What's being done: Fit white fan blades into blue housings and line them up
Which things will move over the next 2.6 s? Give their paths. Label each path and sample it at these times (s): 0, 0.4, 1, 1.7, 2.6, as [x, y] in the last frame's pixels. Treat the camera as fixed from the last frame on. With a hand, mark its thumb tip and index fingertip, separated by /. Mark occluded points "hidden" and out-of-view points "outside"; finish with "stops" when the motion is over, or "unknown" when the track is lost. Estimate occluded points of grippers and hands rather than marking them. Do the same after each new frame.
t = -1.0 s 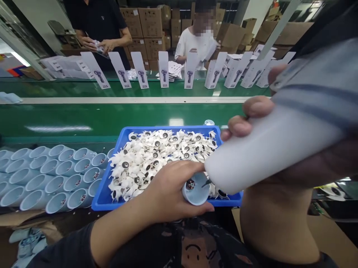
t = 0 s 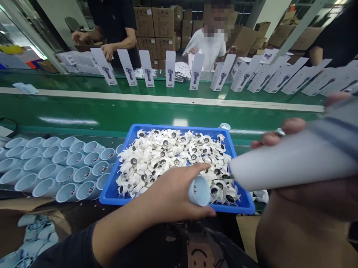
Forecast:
white dispenser bottle: [302, 155] hidden hidden [302, 190] hidden
light blue fan housing: [199, 191] [135, 170] [142, 169] [157, 179] [154, 188]
white fan blade: hidden hidden hidden [178, 167] [155, 186]
left hand: [209, 213]/[208, 166] [152, 175]/[139, 157] [155, 174]/[146, 157] [164, 189]/[163, 164] [162, 189]/[165, 170]

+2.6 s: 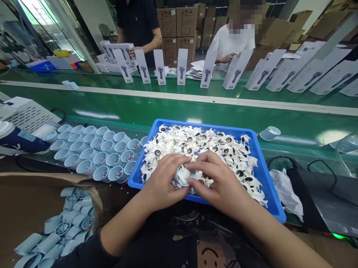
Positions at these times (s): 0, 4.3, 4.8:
light blue fan housing: [181, 177] [212, 121] [212, 121]
light blue fan housing: hidden [246, 205] [227, 190]
left hand: [187, 180]/[193, 161] [273, 224]/[258, 193] [237, 205]/[236, 168]

